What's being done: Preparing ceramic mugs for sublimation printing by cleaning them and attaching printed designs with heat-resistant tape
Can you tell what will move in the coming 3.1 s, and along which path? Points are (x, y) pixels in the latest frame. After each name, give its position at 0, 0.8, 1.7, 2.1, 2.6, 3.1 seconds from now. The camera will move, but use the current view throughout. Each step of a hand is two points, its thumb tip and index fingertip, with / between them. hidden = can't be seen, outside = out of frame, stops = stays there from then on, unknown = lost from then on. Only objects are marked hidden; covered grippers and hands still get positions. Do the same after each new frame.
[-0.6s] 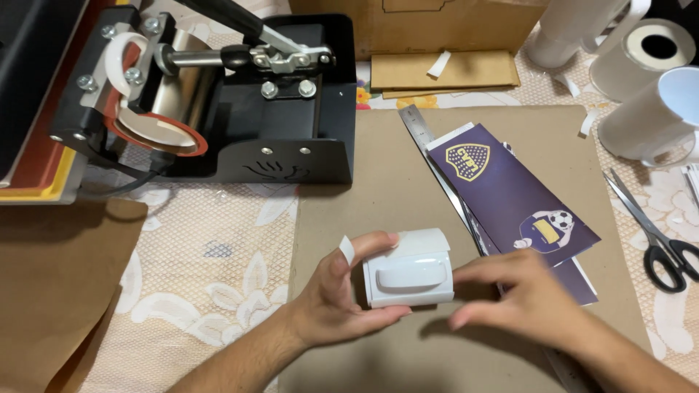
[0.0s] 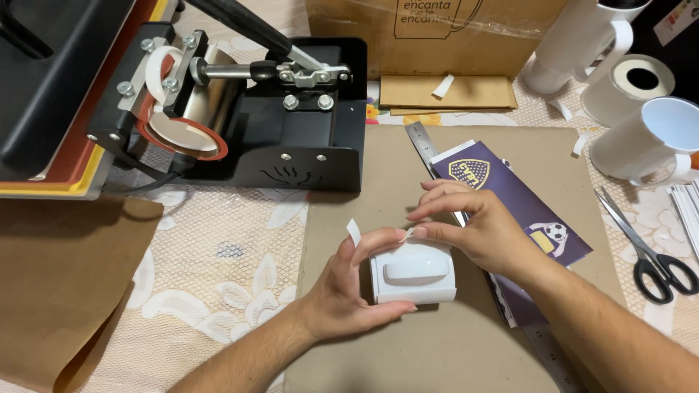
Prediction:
white mug wrapped in transfer paper: (413, 272) (414, 270) (402, 259) (403, 258) stops
small strip of white tape: (354, 231) (347, 224) (332, 185) (334, 185) (336, 187) (340, 190)
left hand: (411, 305)/(345, 239) (411, 300)/(342, 231) (406, 291)/(330, 198) (406, 290)/(334, 196) (407, 293)/(336, 199) (408, 293)/(338, 203)
right hand: (416, 234)/(411, 224) (414, 231)/(410, 224) (420, 269)/(428, 270) (419, 262)/(431, 264) (425, 256)/(456, 250) (418, 281)/(453, 248)

